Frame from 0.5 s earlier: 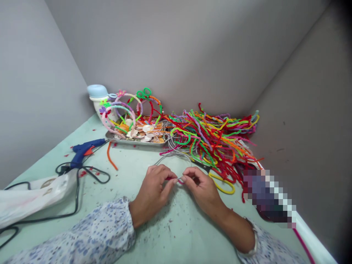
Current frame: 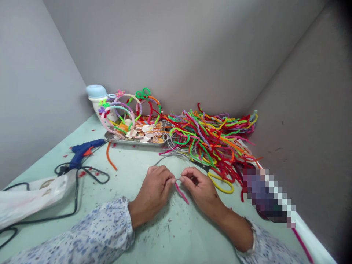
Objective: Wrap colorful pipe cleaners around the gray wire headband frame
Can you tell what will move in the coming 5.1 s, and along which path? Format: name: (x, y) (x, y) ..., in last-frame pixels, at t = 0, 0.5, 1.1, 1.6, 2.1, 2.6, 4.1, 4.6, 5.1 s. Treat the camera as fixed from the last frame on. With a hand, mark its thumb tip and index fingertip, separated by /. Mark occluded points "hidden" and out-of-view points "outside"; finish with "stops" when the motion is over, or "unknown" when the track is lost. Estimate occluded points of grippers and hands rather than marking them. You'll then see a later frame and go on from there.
pink pipe cleaner: (181, 192) (180, 194) (180, 190) (180, 186) (180, 196) (180, 194) (175, 178) (176, 170) (176, 169)
right hand: (182, 178)/(182, 177) (182, 177)/(182, 178) (191, 168)/(188, 164) (181, 180)/(177, 181) (186, 168)/(185, 175) (183, 176)/(181, 173) (183, 176)/(182, 176) stops

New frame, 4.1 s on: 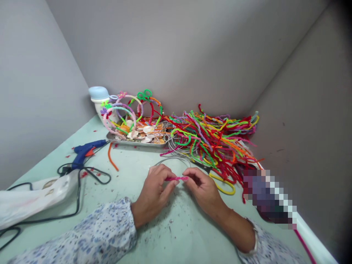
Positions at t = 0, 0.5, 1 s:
pink pipe cleaner: (177, 179) (178, 171) (178, 170)

